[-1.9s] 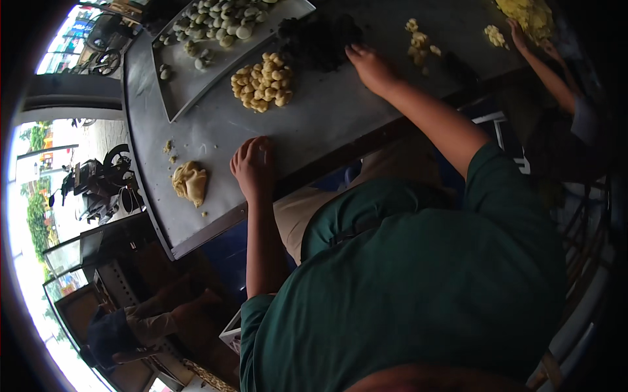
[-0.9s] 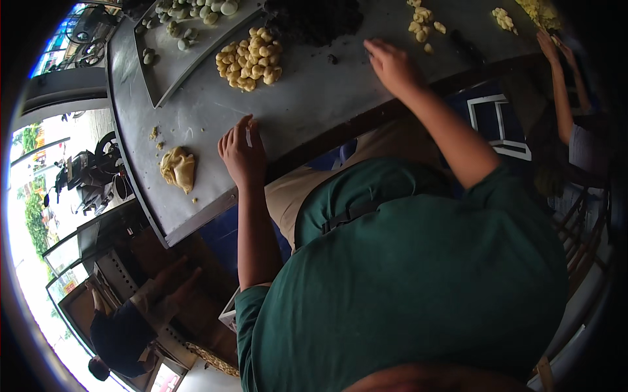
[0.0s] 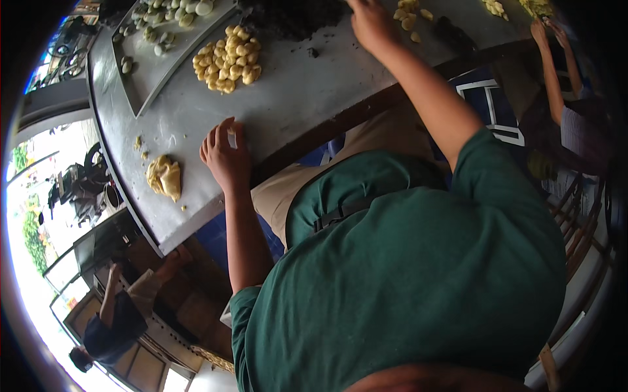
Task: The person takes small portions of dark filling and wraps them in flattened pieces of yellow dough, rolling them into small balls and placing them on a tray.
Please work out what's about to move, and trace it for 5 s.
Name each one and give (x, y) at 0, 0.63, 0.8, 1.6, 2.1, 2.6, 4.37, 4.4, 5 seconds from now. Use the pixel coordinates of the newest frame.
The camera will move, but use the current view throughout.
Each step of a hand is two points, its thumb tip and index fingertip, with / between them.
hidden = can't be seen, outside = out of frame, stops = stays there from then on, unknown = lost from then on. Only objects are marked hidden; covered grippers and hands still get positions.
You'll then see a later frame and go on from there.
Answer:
yellow dough wrapper: hidden (238, 125) (234, 124) hidden hidden (233, 136) (273, 102) (269, 104) (263, 130)
dark filling portion: hidden hidden hidden hidden hidden hidden (290, 94) (283, 99) (268, 130)
left hand: (238, 129)/(231, 122) (243, 124)/(230, 120) (240, 123)/(230, 118) (237, 124)/(230, 120) (239, 125)/(232, 120) (225, 128)/(222, 128) (259, 116)/(266, 102) (271, 119)/(269, 108) (289, 134)/(274, 120)
right hand: (354, 13)/(350, 9) (359, 61)/(347, 44) (333, 36)/(319, 24) (325, 53)/(308, 48) (360, 54)/(351, 40) (347, 60)/(331, 45) (289, 114)/(275, 101) (287, 119)/(272, 106) (288, 131)/(269, 130)

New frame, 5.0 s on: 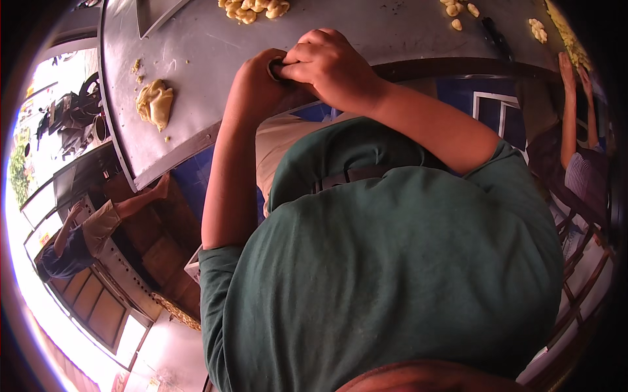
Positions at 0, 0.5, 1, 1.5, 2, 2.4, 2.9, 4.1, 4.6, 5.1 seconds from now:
yellow dough wrapper: (272, 69) (271, 58) (274, 65) (271, 60) (273, 67) (266, 55) (261, 52) hidden hidden hidden
left hand: (299, 79)/(286, 62) (297, 78)/(279, 58) (295, 65)/(282, 52) (308, 66)/(277, 51) (305, 66)/(286, 58) (268, 35)/(254, 12) (238, 39)/(220, 19) (227, 75)/(219, 57) outside (251, 59)/(241, 51)
right hand: (299, 74)/(279, 68) (291, 72)/(275, 62) (280, 64)/(279, 21) (298, 27)/(292, 26) (273, 62)/(277, 32) (285, 37)/(276, 54) (271, 58)/(262, 46) (360, 8)/outside outside outside

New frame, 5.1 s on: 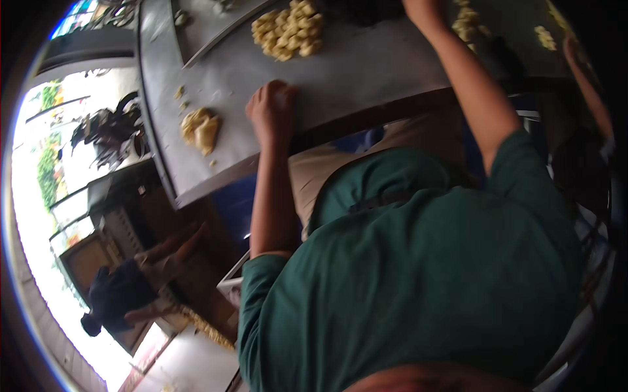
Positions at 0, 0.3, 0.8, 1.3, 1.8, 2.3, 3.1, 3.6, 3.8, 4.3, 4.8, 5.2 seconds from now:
left hand: (292, 93)/(282, 85) (294, 89)/(287, 80) (301, 89)/(296, 80) (297, 93)/(291, 82) (290, 85)/(285, 80) (292, 86)/(282, 79) (290, 85)/(281, 77) (289, 86)/(283, 80) (282, 85)/(277, 80) (274, 104)/(268, 102) (242, 58)/(246, 62) (238, 86)/(235, 88)
right hand: outside (399, 21)/(398, 12) (414, 26)/(412, 14) (396, 16)/(395, 8) (411, 51)/(401, 34) (409, 40)/(404, 25) (390, 33)/(379, 21) (403, 43)/(390, 28) (402, 43)/(390, 30) (404, 26)/(404, 12) (408, 26)/(404, 11) (400, 28)/(401, 7)

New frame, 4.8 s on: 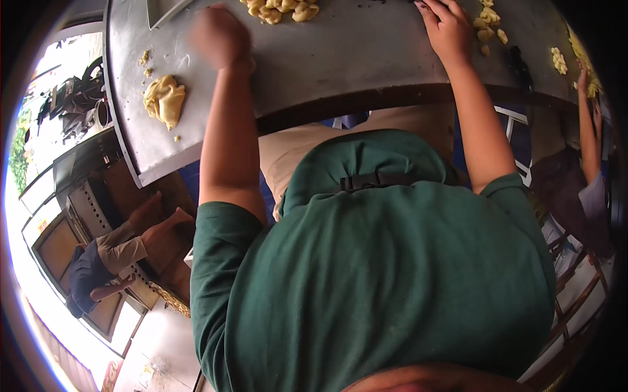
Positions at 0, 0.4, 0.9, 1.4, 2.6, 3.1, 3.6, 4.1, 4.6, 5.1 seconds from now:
yellow dough wrapper: (251, 66) (251, 66) (246, 65) (287, 52) hidden (314, 78) (310, 63) (303, 43) (301, 41) hidden
dark filling portion: hidden (431, 12) (339, 42) (339, 37) hidden (321, 78) hidden hidden hidden hidden
left hand: (227, 10)/(230, 15) (216, 42)/(212, 43) (234, 63)/(228, 64) (259, 53)/(273, 40) (326, 95)/(311, 70) (336, 92)/(318, 65) (336, 76)/(325, 67) (275, 28)/outside (264, 18)/(246, 8) (278, 44)/(274, 27)
right hand: (428, 11)/outside (419, 10)/outside (342, 52)/(336, 37) (341, 54)/(339, 35) (325, 92)/(312, 82) (328, 85)/(315, 78) (321, 65)/(313, 22) (315, 44)/(305, 35) (315, 56)/(313, 32) (403, 5)/outside

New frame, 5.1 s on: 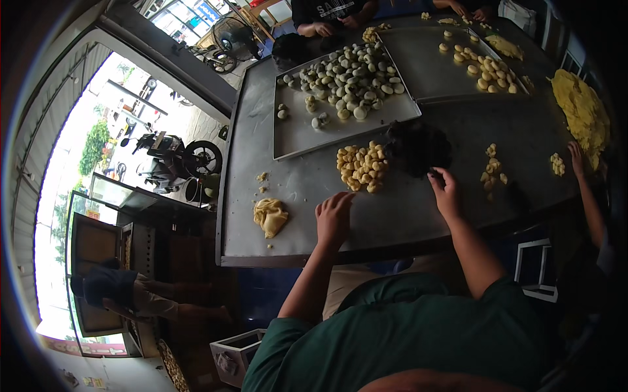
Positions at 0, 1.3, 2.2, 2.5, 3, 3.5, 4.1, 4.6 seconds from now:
left hand: (351, 209)/(349, 196) (368, 183)/(366, 175) (354, 216)/(352, 208) stops
right hand: (430, 177)/(434, 169) (426, 177)/(428, 170) (436, 169)/(434, 159) (434, 167)/(432, 160) (447, 190)/(444, 181) (441, 171)/(442, 166) (446, 173)/(447, 160) (431, 192)/(427, 185)

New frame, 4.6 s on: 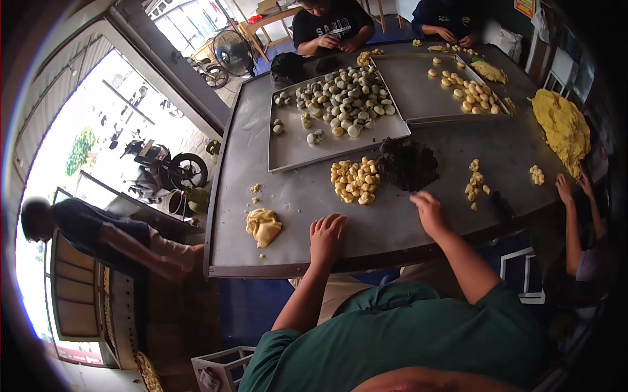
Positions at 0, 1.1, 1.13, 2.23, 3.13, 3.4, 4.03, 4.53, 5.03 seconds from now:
yellow dough wrapper: hidden hidden hidden hidden (327, 234) (327, 229) (376, 223) (370, 237) (369, 237)
dark filling portion: hidden hidden hidden hidden hidden (436, 198) (383, 222) (375, 237) hidden
left hand: (347, 226)/(344, 217) (346, 225)/(342, 218) (348, 227)/(344, 219) (337, 222)/(332, 224) (324, 223)/(318, 221) (325, 231)/(318, 227) (379, 240)/(372, 227) (385, 252)/(375, 234) (376, 262)/(370, 244)
right hand: (420, 204)/(416, 198) (431, 209)/(428, 201) (431, 213)/(428, 205) (425, 199)/(428, 181) (427, 200)/(429, 184) (430, 197)/(432, 185) (381, 229)/(381, 214) (383, 246)/(375, 236) (374, 253)/(369, 247)

